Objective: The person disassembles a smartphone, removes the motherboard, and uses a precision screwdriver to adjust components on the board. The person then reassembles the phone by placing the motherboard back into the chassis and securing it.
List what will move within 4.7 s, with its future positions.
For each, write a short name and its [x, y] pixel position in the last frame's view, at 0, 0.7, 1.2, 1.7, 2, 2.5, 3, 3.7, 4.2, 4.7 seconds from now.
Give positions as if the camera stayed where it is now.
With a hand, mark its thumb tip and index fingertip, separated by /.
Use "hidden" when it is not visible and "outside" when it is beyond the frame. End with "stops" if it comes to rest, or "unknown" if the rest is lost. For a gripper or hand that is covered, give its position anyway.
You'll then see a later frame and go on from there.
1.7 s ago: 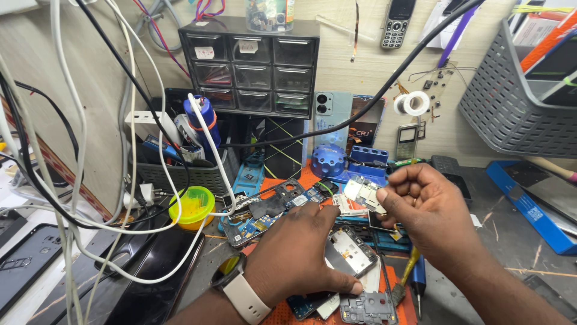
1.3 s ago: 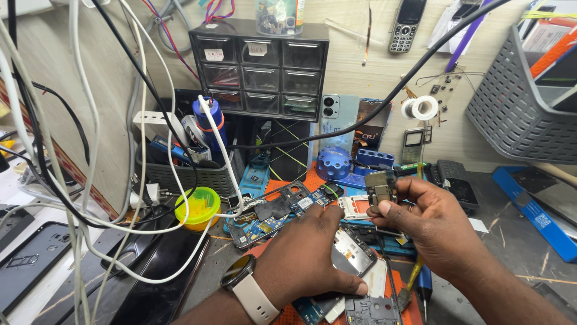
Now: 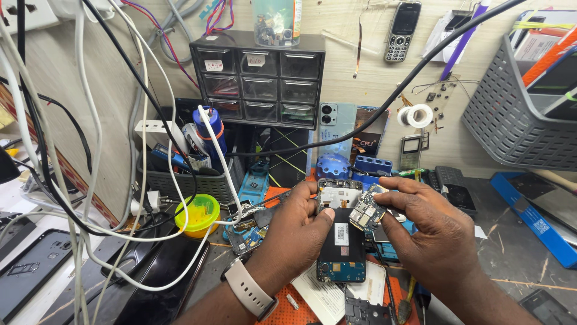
small phone motherboard: [367, 209] [364, 199] [361, 199] [372, 206] [363, 211] [359, 211] [359, 206] [357, 213] [350, 225] [350, 230]
black smartphone chassis with white label: [341, 231] [337, 232] [338, 231] [345, 231] [351, 242] [355, 234] [351, 229] [357, 236] [347, 229] [346, 232]
left hand: [331, 211]/[332, 187] [329, 210]/[328, 192] [327, 210]/[322, 191] [329, 210]/[323, 179] [328, 207]/[333, 195] [338, 220]/[333, 183] [331, 208]/[335, 178] [336, 224]/[338, 192] [333, 214]/[322, 206] [343, 224]/[341, 213]
right hand: [381, 217]/[380, 196] [381, 212]/[376, 195] [382, 219]/[377, 191] [383, 213]/[381, 205] [379, 215]/[373, 203] [375, 216]/[372, 203] [372, 224]/[363, 214] [366, 225]/[367, 215] [357, 235]/[358, 225] [358, 242]/[357, 230]

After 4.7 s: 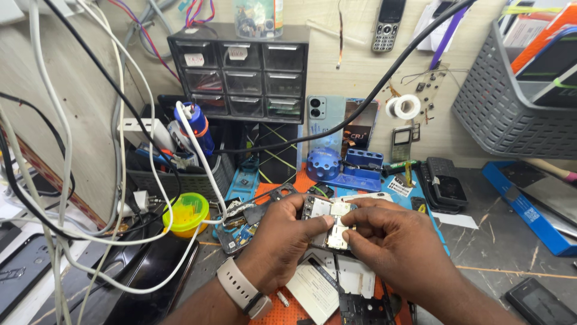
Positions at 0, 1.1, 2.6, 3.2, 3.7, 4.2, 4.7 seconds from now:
left hand: [332, 219]/[331, 208] [331, 223]/[327, 207] [334, 229]/[329, 212] [333, 228]/[326, 212] [333, 232]/[330, 211] [331, 227]/[332, 206] [337, 249]/[334, 199]
right hand: [348, 238]/[347, 225] [346, 239]/[340, 197] [351, 240]/[336, 189] [346, 239]/[337, 194] [350, 239]/[340, 196] [350, 236]/[346, 197] [350, 228]/[352, 196]

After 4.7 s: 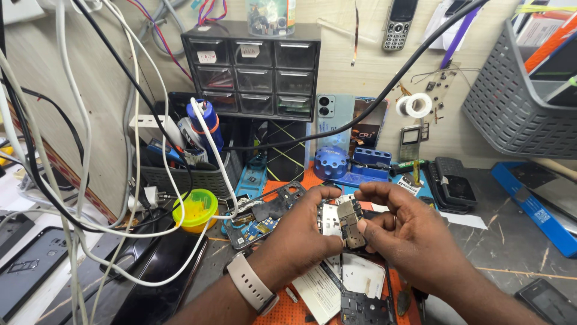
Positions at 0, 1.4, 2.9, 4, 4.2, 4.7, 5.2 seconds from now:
small phone motherboard: [351, 223] [342, 220] [304, 185] [312, 186] stops
black smartphone chassis with white label: [347, 226] [353, 223] [325, 183] [336, 186] [336, 185] [340, 186] [332, 183]
blue precision screwdriver: hidden hidden [421, 272] [400, 253] [398, 254] [394, 244] [403, 217]
yellow-handled brush: hidden hidden [415, 262] [421, 267] [422, 266] [456, 302] [458, 305]
left hand: [346, 247]/[343, 198] [343, 224]/[338, 196] [307, 190]/[297, 168] [313, 190]/[309, 169] [313, 191]/[308, 169] [316, 192]/[311, 171] [309, 188]/[303, 170]
right hand: [359, 226]/[360, 195] [356, 252]/[348, 195] [406, 213]/[432, 216] [399, 255]/[400, 223] [400, 251]/[424, 239] [396, 266]/[406, 251] [377, 221]/[375, 202]

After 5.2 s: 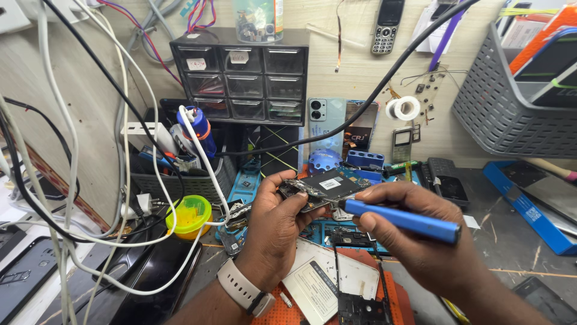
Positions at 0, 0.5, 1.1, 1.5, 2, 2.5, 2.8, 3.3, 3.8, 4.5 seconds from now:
small phone motherboard: [304, 190] [305, 191] [312, 193] [314, 194] [313, 192] [343, 245] [347, 251] [352, 237] [357, 238] [363, 230]
black smartphone chassis with white label: [325, 187] [329, 182] [332, 184] [337, 184] [338, 185] [360, 286] [362, 287] [374, 276] [377, 277] [350, 266]
blue precision screwdriver: [395, 219] [385, 224] [391, 216] [399, 205] [409, 214] [396, 210] [376, 230] [382, 218] [382, 215] [406, 192]
left hand: [302, 192]/[296, 174] [306, 195]/[301, 169] [308, 194]/[298, 169] [313, 200]/[306, 171] [308, 200]/[307, 168] [339, 227]/[354, 229] [343, 227]/[355, 238] [338, 234]/[358, 231] [347, 245]/[364, 231] [338, 223]/[348, 207]
right hand: [370, 224]/[367, 205] [353, 225]/[357, 206] [371, 206]/[364, 196] [387, 194]/[371, 197] [386, 209]/[382, 195] [354, 243]/[366, 209] [346, 263]/[357, 231] [357, 246]/[369, 224] [355, 252]/[368, 215] [384, 200]/[385, 209]

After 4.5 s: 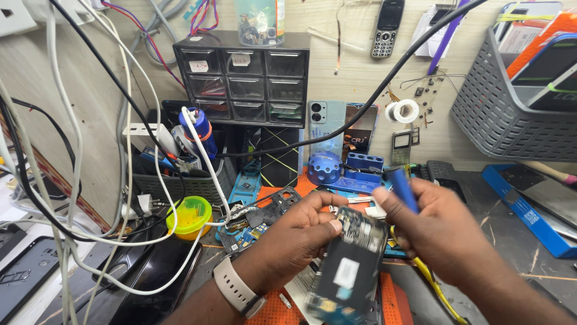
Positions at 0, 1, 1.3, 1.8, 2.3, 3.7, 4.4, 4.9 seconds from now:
small phone motherboard: [362, 231] [372, 267] [375, 272] [375, 275] [375, 271] [374, 273] [354, 233] [357, 221]
black smartphone chassis with white label: [349, 267] [341, 289] [341, 291] [342, 293] [342, 290] [341, 293] [334, 268] [350, 261]
blue precision screwdriver: [405, 194] [422, 190] [424, 190] [412, 196] [405, 198] [397, 204] [382, 219] [395, 210]
left hand: [337, 225]/[348, 208] [352, 273]/[356, 247] [354, 276]/[360, 252] [355, 279]/[360, 255] [354, 277]/[358, 250] [358, 264]/[355, 255] [337, 227]/[336, 211] [339, 224]/[347, 219]
right hand: [383, 202]/[385, 210] [438, 158]/[413, 187] [443, 157]/[416, 184] [420, 167]/[401, 198] [414, 167]/[396, 198] [406, 176]/[394, 202] [353, 236]/[355, 233] [362, 214]/[361, 211]

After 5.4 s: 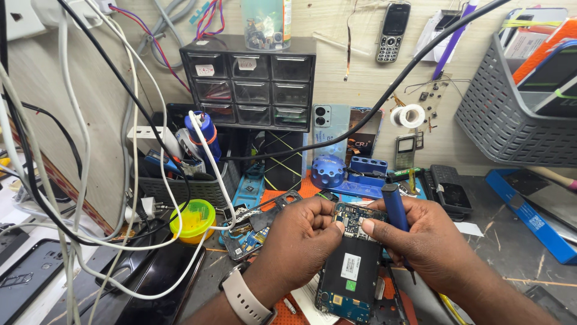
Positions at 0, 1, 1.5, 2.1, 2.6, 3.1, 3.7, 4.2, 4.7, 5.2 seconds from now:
small phone motherboard: [359, 224] [358, 228] [359, 228] [359, 229] [358, 230] [356, 231] [359, 228] [357, 232] [348, 217] [350, 222]
left hand: [340, 227]/[347, 220] [334, 219]/[338, 233] [334, 222]/[335, 232] [336, 219]/[342, 233] [342, 222]/[335, 234] [337, 222]/[323, 240] [335, 222]/[345, 229] [341, 229]/[337, 240] [332, 213]/[334, 219] [340, 224]/[348, 215]
right hand: [366, 226]/[362, 217] [362, 228]/[360, 222] [364, 232]/[359, 224] [361, 230]/[359, 226] [360, 232]/[360, 231] [360, 235]/[358, 225] [361, 227]/[355, 221] [361, 233]/[358, 228] [371, 231]/[362, 217] [374, 217]/[366, 225]

